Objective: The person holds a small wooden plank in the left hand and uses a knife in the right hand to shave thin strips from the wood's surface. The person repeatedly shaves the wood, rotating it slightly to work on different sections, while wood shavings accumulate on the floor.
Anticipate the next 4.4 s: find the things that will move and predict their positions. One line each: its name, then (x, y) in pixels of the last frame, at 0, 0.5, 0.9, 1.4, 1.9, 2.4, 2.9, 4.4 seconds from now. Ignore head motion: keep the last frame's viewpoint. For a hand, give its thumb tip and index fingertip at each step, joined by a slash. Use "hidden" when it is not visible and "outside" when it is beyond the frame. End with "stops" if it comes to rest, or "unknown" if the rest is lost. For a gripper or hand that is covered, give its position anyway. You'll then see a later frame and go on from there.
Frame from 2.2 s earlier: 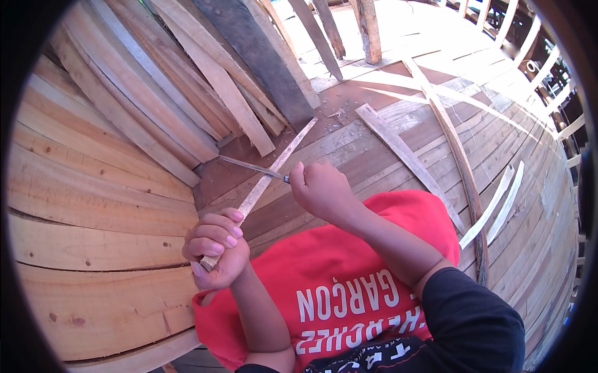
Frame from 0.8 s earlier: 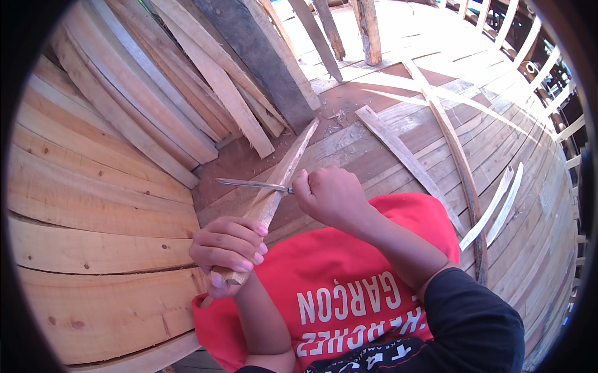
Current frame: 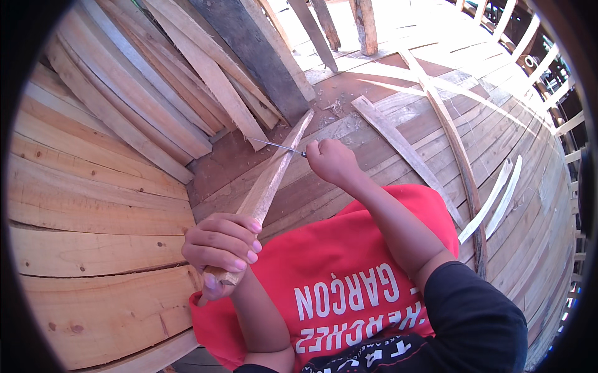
tapered wooden plank: (269, 181) (256, 178) (255, 179) (260, 174) (255, 176) (261, 172) (259, 174) (221, 196)
thin-bladed knife: (291, 150) (266, 160) (254, 176) (279, 148) (256, 166) (283, 143) (282, 143) (251, 162)
left hand: (210, 280)/(238, 261) (188, 272)/(210, 253) (183, 272)/(207, 252) (183, 268)/(207, 249) (183, 268)/(206, 250) (187, 262)/(210, 249) (193, 267)/(216, 252) (166, 293)/(184, 276)
right hand: (311, 142)/(319, 163) (293, 152)/(301, 176) (285, 160)/(294, 182) (297, 141)/(300, 165) (286, 154)/(293, 179) (301, 133)/(305, 157) (302, 138)/(307, 162) (270, 174)/(284, 182)

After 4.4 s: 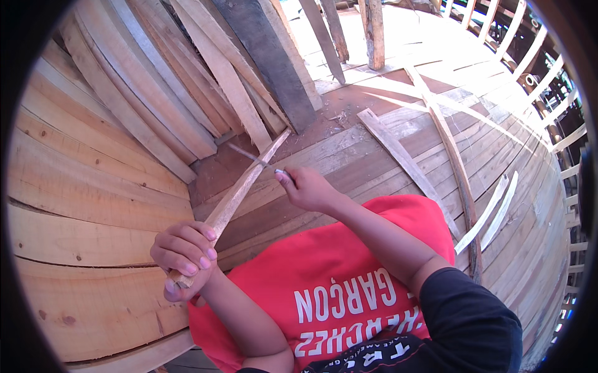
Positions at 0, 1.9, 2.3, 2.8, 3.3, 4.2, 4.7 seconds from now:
thin-bladed knife: (262, 162) (252, 173) (240, 194) (245, 181) (250, 175) (254, 175) (248, 176)
left hand: (172, 286)/(192, 270) (180, 275)/(204, 264) (178, 277)/(201, 265) (174, 275)/(197, 262) (173, 274)/(196, 261) (170, 274)/(193, 260) (170, 274)/(190, 261)
right hand: (281, 176)/(292, 185) (264, 186)/(282, 193) (260, 194)/(280, 201) (260, 195)/(278, 199) (264, 190)/(279, 193) (266, 187)/(282, 192) (267, 183)/(277, 188)

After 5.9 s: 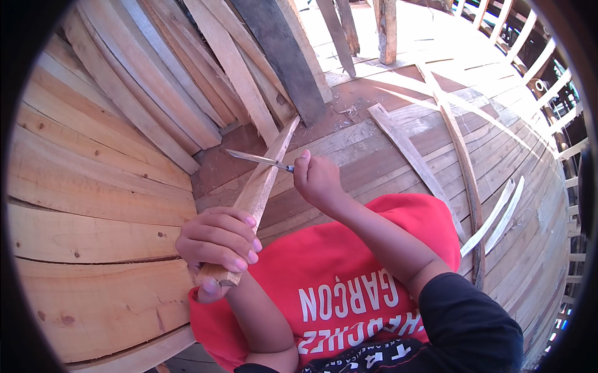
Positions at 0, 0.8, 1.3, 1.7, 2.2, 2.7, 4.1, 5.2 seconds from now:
tapered wooden plank: (259, 186) (260, 187) (258, 186) (259, 185) (267, 181) (256, 184) (255, 186) (271, 182)
thin-bladed knife: (274, 162) (272, 166) (260, 172) (262, 171) (279, 161) (251, 191) (257, 189) (280, 159)
left hand: (205, 284)/(235, 262) (213, 286)/(239, 265) (213, 288)/(243, 266) (211, 287)/(237, 268) (211, 283)/(233, 265) (205, 284)/(223, 269) (212, 287)/(236, 274) (225, 287)/(250, 273)
right hand: (296, 162)/(301, 186) (298, 158)/(304, 179) (300, 157)/(306, 179) (296, 159)/(301, 183) (298, 158)/(302, 182) (287, 171)/(294, 199) (293, 167)/(306, 192) (306, 146)/(311, 169)

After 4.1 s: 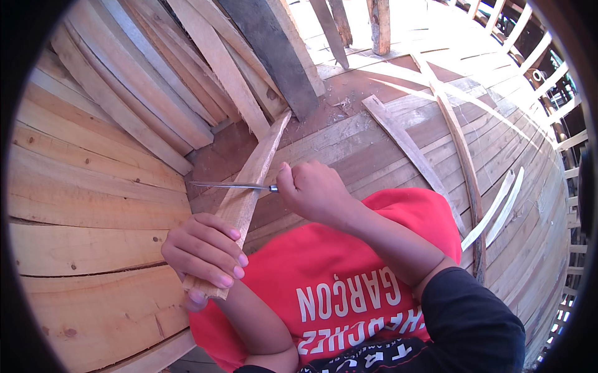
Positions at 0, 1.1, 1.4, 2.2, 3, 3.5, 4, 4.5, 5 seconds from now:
tapered wooden plank: (246, 186) (262, 181) (259, 182) (257, 179) (216, 192) (234, 181) (240, 177) (237, 183) (242, 182)
thin-bladed knife: (250, 186) (274, 154) (277, 147) (300, 135) (296, 134) (286, 135) (258, 159) (254, 165) (293, 133)
left hand: (204, 295)/(229, 280) (217, 296)/(243, 279) (212, 296)/(239, 280) (200, 290)/(225, 272) (127, 307)/(121, 288) (145, 283)/(145, 260) (160, 262)/(168, 245) (156, 278)/(166, 259) (157, 281)/(170, 267)
right hand: (287, 162)/(302, 188) (301, 140)/(307, 164) (302, 147)/(308, 169) (317, 139)/(319, 160) (315, 130)/(321, 154) (299, 137)/(320, 167) (271, 169)/(288, 181) (271, 173)/(293, 188) (297, 146)/(312, 168)

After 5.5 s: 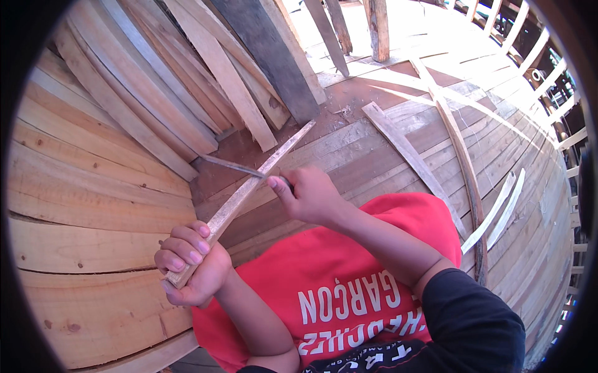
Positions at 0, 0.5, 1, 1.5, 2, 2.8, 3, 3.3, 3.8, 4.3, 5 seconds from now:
tapered wooden plank: (242, 194) (249, 187) (247, 192) (248, 189) (246, 191) (245, 190) (246, 190) (253, 189) (257, 190) stops
thin-bladed knife: (253, 173) (305, 138) (263, 163) (275, 152) (259, 169) (276, 148) (263, 164) (261, 157) (276, 167) (267, 170) (262, 178)
left hand: (162, 284)/(180, 265) (163, 288)/(184, 265) (166, 291)/(187, 268) (169, 281)/(186, 266) (166, 280)/(183, 264) (168, 279)/(186, 262) (166, 280)/(183, 262) (175, 291)/(197, 267) (174, 284)/(199, 269) (180, 283)/(206, 271) (191, 289)/(216, 275)
right hand: (278, 169)/(299, 186) (305, 146)/(320, 167) (283, 164)/(306, 185) (283, 161)/(302, 180) (278, 170)/(299, 186) (287, 162)/(303, 175) (286, 164)/(301, 179) (284, 162)/(302, 184) (297, 155)/(308, 181) (299, 161)/(310, 183) (299, 160)/(310, 182)

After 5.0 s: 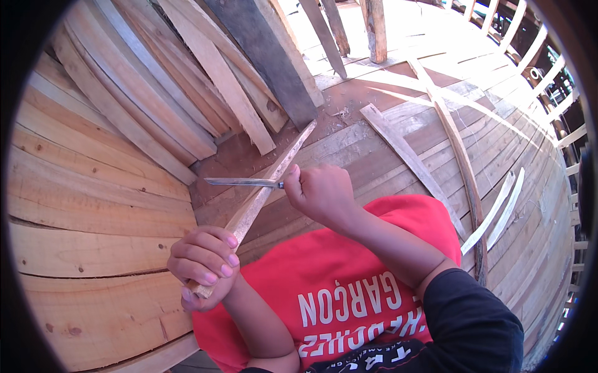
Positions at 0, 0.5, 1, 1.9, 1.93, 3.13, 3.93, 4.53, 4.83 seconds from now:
tapered wooden plank: (258, 195) (261, 193) (256, 196) (268, 190) (265, 192) (256, 197) (248, 200) (242, 202) (252, 198)
thin-bladed knife: (259, 183) (285, 151) (263, 177) (302, 144) (289, 153) (256, 191) (274, 167) (280, 163) (310, 141)
left hand: (189, 293)/(214, 280) (190, 293)/(218, 276) (188, 293)/(214, 281) (198, 296)/(223, 283) (198, 297)/(221, 284) (190, 290)/(219, 283) (185, 286)/(213, 278) (187, 281)/(211, 277) (193, 289)/(227, 279)
right hand: (295, 165)/(307, 186) (309, 149)/(319, 171) (298, 160)/(310, 184) (322, 143)/(329, 163) (313, 149)/(320, 169) (298, 166)/(312, 187) (308, 158)/(317, 177) (304, 160)/(313, 181) (323, 141)/(329, 160)

